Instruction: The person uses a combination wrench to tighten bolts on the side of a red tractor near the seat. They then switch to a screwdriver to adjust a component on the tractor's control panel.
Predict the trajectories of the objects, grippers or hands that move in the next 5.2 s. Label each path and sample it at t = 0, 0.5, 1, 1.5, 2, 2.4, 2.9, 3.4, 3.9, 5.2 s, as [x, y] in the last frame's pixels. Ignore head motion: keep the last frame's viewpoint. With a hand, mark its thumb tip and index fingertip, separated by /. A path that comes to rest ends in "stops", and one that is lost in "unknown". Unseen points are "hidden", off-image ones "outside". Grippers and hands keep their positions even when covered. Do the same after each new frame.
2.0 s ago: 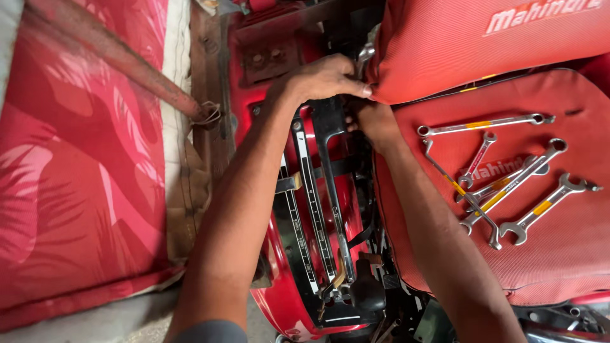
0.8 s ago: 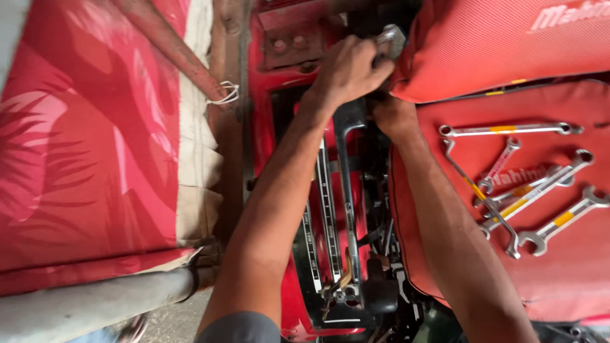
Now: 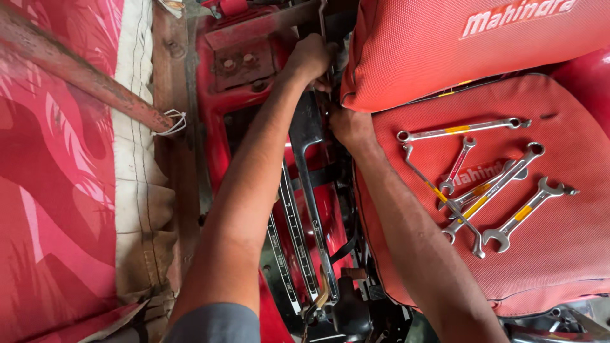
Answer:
long silver offset ring wrench: [326, 52] [325, 58] [318, 50] [337, 45] [359, 60] [363, 76] [362, 57] [365, 46] [357, 41] [347, 44]
left hand: [342, 37]/[333, 56] [331, 85]/[332, 84] [330, 41]/[329, 46] [352, 28]/[345, 34] [373, 57]/[366, 59] [360, 98]/[362, 91] [376, 49]/[372, 51] [378, 28]/[372, 37] [367, 21]/[360, 35] [358, 17]/[349, 26]
right hand: [327, 102]/[328, 82] [326, 114]/[324, 107] [329, 109]/[326, 104] [339, 98]/[346, 79] [356, 108]/[354, 99] [355, 113]/[351, 100] [358, 107]/[354, 98] [365, 103]/[364, 97] [360, 103]/[360, 93] [359, 98]/[358, 94]

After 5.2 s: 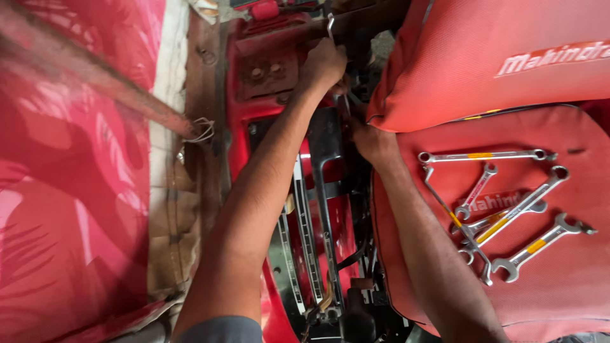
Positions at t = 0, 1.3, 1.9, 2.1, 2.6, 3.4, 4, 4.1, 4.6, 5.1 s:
long silver offset ring wrench: [337, 63] [352, 65] [353, 62] [357, 82] [331, 67] [342, 69] [346, 98] [346, 104] [326, 67] [321, 66]
left hand: [350, 36]/[341, 43] [367, 55]/[356, 56] [364, 57]/[353, 62] [363, 91]/[355, 86] [346, 51]/[331, 47] [344, 82]/[344, 77] [328, 121]/[328, 117] [328, 123]/[325, 119] [341, 55]/[329, 56] [331, 45]/[322, 51]
right hand: [350, 117]/[349, 112] [358, 120]/[356, 115] [351, 124]/[348, 116] [352, 126]/[349, 111] [342, 125]/[336, 113] [332, 127]/[330, 119] [338, 133]/[337, 117] [344, 129]/[341, 119] [336, 131]/[334, 122] [337, 133]/[335, 118]

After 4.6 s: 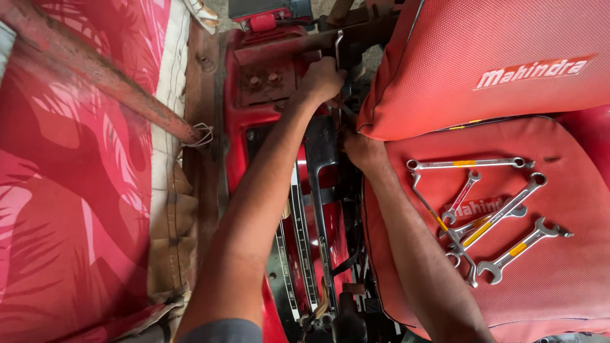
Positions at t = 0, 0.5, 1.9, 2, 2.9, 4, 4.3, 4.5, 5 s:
long silver offset ring wrench: [338, 76] [334, 76] [337, 76] [335, 75] [342, 79] [364, 110] [336, 76] [332, 80] [322, 73]
left hand: [352, 67]/[340, 67] [344, 58]/[335, 63] [350, 51]/[336, 56] [346, 47]/[336, 57] [350, 80]/[351, 77] [356, 122]/[352, 104] [347, 70]/[338, 69] [345, 64]/[332, 71] [331, 53]/[319, 60]
right hand: [344, 131]/[342, 123] [344, 134]/[343, 121] [346, 133]/[341, 117] [347, 131]/[341, 112] [346, 132]/[340, 126] [350, 132]/[347, 123] [340, 134]/[335, 125] [339, 140]/[338, 126] [326, 134]/[328, 116]

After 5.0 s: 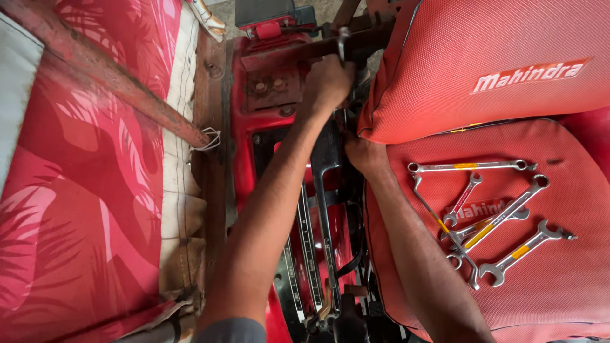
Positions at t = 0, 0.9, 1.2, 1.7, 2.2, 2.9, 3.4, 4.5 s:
long silver offset ring wrench: [343, 74] [326, 87] [333, 83] [346, 95] [327, 86] [333, 85] [351, 95] [357, 104]
left hand: [352, 57]/[340, 63] [334, 80]/[330, 79] [346, 58]/[335, 64] [339, 103]/[337, 104] [333, 81]/[326, 84] [341, 84]/[336, 89] [344, 117]/[337, 108] [353, 123]/[347, 118]
right hand: [344, 131]/[346, 115] [340, 143]/[338, 135] [337, 137]/[336, 124] [334, 142]/[337, 121] [331, 141]/[325, 133] [335, 138]/[335, 131] [336, 145]/[331, 140] [342, 136]/[337, 122]

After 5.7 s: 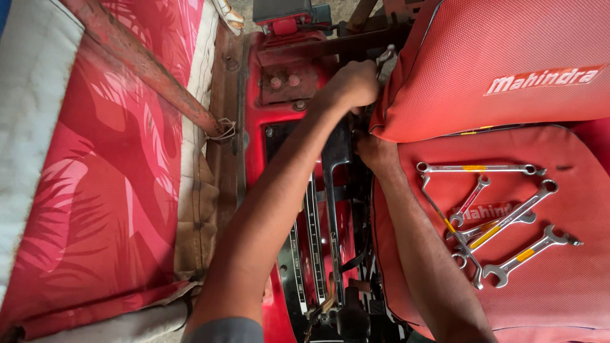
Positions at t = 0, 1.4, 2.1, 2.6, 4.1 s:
long silver offset ring wrench: [376, 78] [367, 78] [362, 108] [348, 83] [343, 85]
left hand: [376, 85]/[371, 82] [378, 64]/[365, 71] [355, 132]/[352, 118] [362, 73]/[356, 76] [361, 80]/[344, 79]
right hand: [353, 135]/[356, 119] [355, 131]/[355, 111] [355, 138]/[356, 128] [355, 138]/[351, 127] [344, 139]/[342, 125]

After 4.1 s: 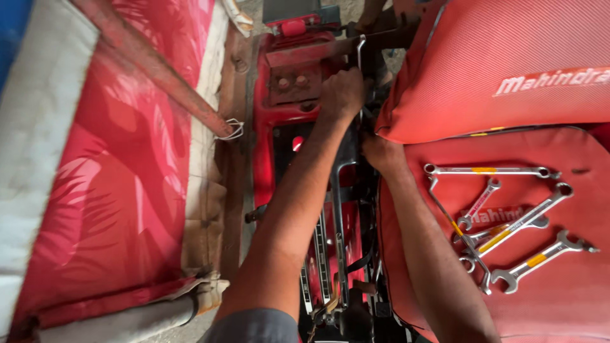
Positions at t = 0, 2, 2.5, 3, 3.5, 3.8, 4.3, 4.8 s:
long silver offset ring wrench: [360, 80] [353, 102] [352, 96] [356, 89] [346, 122] [343, 137] [347, 128] [337, 81]
left hand: [379, 75]/[361, 75] [356, 79]/[354, 84] [360, 80]/[353, 89] [365, 76]/[357, 81] [352, 117]/[346, 114] [348, 135]/[346, 123] [348, 132]/[348, 122] [343, 72]/[334, 75]
right hand: [360, 134]/[358, 120] [356, 143]/[357, 135] [353, 134]/[352, 115] [349, 129]/[353, 108] [342, 129]/[342, 116] [334, 129]/[332, 113] [337, 129]/[337, 118] [338, 133]/[338, 114]

